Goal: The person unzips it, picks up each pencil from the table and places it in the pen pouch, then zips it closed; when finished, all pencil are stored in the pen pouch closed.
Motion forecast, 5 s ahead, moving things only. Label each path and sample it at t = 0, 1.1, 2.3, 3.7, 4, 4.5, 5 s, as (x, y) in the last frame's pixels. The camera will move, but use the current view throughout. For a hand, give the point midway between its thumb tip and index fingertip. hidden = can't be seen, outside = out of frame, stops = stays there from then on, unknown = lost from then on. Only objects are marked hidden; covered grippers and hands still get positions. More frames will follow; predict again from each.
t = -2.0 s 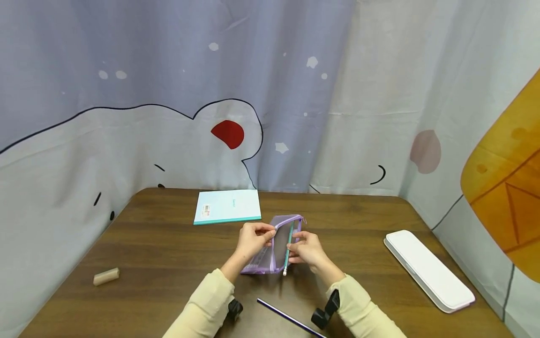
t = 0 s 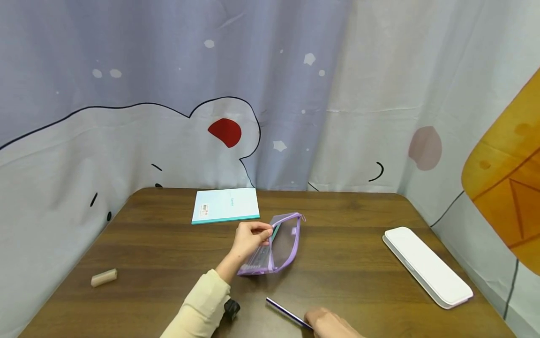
translucent purple zip pen pouch: (273, 246) (275, 246) (281, 251) (288, 262) (286, 254) (284, 251) (291, 246)
teal pencil with eraser: (273, 236) (276, 234) (283, 247) hidden hidden hidden hidden
left hand: (270, 230) (273, 228) (276, 234) (248, 262) (245, 260) (248, 240) (268, 231)

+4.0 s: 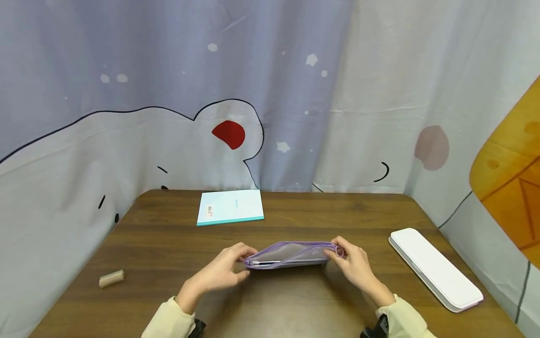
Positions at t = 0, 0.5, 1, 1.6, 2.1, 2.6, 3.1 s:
translucent purple zip pen pouch: (289, 255) (287, 252) (295, 248) (280, 247) stops
left hand: (249, 261) (252, 241) (271, 233) (326, 243) (320, 233) (318, 241) (312, 239)
right hand: (323, 250) (321, 245) (321, 241) (317, 247) stops

